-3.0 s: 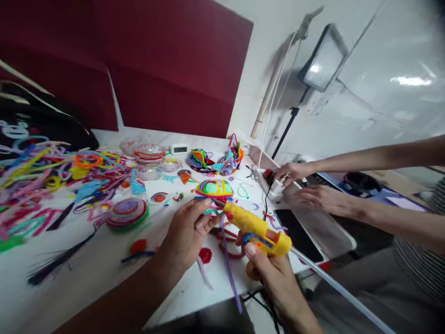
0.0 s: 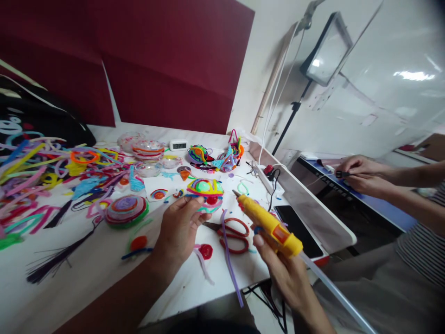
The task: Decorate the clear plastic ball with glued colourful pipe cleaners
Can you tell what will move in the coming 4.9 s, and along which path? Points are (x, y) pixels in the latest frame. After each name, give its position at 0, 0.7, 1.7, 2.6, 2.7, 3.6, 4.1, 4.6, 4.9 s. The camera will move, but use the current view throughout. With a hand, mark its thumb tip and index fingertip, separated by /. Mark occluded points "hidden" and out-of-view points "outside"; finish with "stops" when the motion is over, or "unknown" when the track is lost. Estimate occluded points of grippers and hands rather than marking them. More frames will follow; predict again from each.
clear plastic ball half decorated with a colourful pipe cleaner face: (204, 195) (197, 190) (204, 192) (205, 193) (204, 193) (209, 197) (214, 197) stops
yellow hot glue gun: (268, 225) (232, 214) (254, 235) stops
left hand: (208, 199)/(195, 204) (199, 192)/(187, 200) (209, 200)/(202, 202) (211, 205)/(205, 207) (211, 205)/(204, 206) (207, 201)/(199, 204) (213, 202)/(207, 186) stops
right hand: (255, 235)/(249, 232) (245, 219)/(236, 204) (207, 202)/(225, 191) (210, 205)/(226, 192) (210, 204)/(226, 192) (216, 210)/(225, 186) (218, 212)/(226, 188) (217, 211)/(229, 187) (216, 212)/(230, 186)

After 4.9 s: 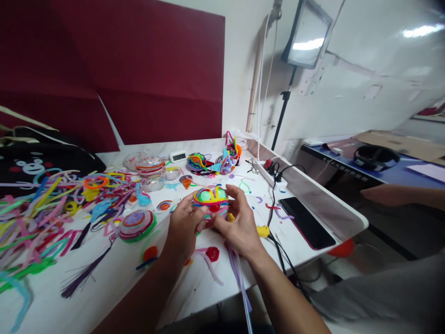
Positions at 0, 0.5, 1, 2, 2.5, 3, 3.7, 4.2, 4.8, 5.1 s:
clear plastic ball half decorated with a colourful pipe cleaner face: (210, 200) (203, 197) (202, 196) (204, 198) stops
left hand: (209, 206)/(204, 193) (202, 202)/(198, 189) (201, 201)/(197, 189) (204, 204)/(200, 193) (204, 204)/(200, 195) (204, 205)/(200, 194) (203, 204)/(199, 193) (202, 204)/(198, 193) (204, 205)/(197, 189) (206, 205)/(198, 190)
right hand: (213, 215)/(224, 188) (205, 210)/(217, 183) (203, 209)/(216, 181) (205, 210)/(218, 184) (206, 210)/(220, 184) (206, 211)/(221, 183) (207, 210)/(221, 183) (207, 210)/(221, 183) (206, 207)/(222, 183) (208, 206)/(223, 183)

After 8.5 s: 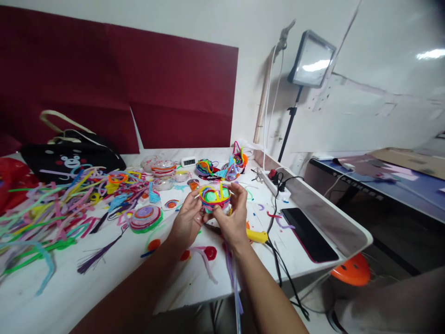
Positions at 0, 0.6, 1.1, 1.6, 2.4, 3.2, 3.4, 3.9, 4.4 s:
left hand: (205, 200)/(203, 189) (205, 200)/(203, 190) (206, 199)/(205, 191) (204, 200)/(206, 191) (210, 203)/(206, 191) (208, 202)/(204, 192) (207, 201)/(202, 193) (206, 200)/(203, 193) (204, 198)/(197, 198)
right hand: (216, 207)/(231, 185) (216, 208)/(231, 186) (218, 205)/(232, 186) (218, 204)/(233, 186) (216, 204)/(231, 186) (217, 203)/(230, 185) (217, 203)/(230, 185) (218, 202)/(230, 185) (238, 195)/(239, 188)

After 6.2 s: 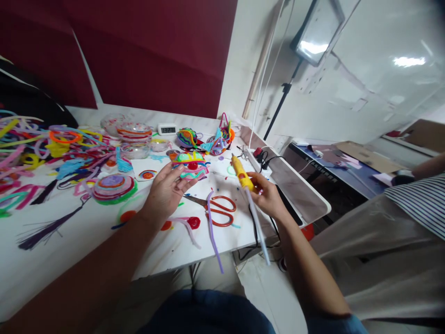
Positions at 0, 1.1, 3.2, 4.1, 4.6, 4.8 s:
clear plastic ball half decorated with a colourful pipe cleaner face: (192, 166) (188, 179) (179, 189) (180, 189) (180, 189) (179, 185)
yellow hot glue gun: (241, 173) (245, 161) (239, 167) stops
long purple pipe cleaner: (211, 232) (211, 232) (34, 154) (69, 178) stops
left hand: (186, 167)/(177, 165) (184, 176)/(176, 173) (45, 189)/(75, 184) (168, 202)/(183, 177) (175, 200)/(183, 178) (175, 196)/(181, 174)
right hand: (246, 191)/(244, 176) (237, 171)/(230, 175) (230, 175)/(228, 179) (231, 175)/(226, 180) stops

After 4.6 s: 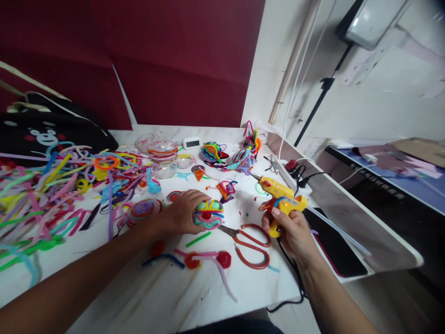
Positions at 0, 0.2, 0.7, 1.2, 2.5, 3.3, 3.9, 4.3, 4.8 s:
clear plastic ball half decorated with a colourful pipe cleaner face: (208, 214) (207, 210) (203, 201) (198, 202) (234, 208) (243, 202) (224, 178) (219, 174) (217, 175)
yellow hot glue gun: (282, 195) (278, 195) (268, 209) (252, 224) (270, 186) (275, 186) (299, 193) (270, 228) (258, 229)
left hand: (203, 226)/(211, 201) (203, 222)/(209, 198) (200, 214)/(201, 186) (201, 216)/(198, 186) (235, 231)/(217, 180) (245, 214)/(231, 206) (225, 186)/(212, 185) (219, 182)/(209, 181) (220, 183)/(209, 181)
right hand: (272, 209)/(263, 212) (270, 211)/(259, 211) (256, 225)/(250, 224) (243, 240)/(239, 226) (263, 193)/(259, 190) (266, 191)/(264, 188) (273, 208)/(266, 202) (252, 238)/(247, 222) (247, 238)/(245, 225)

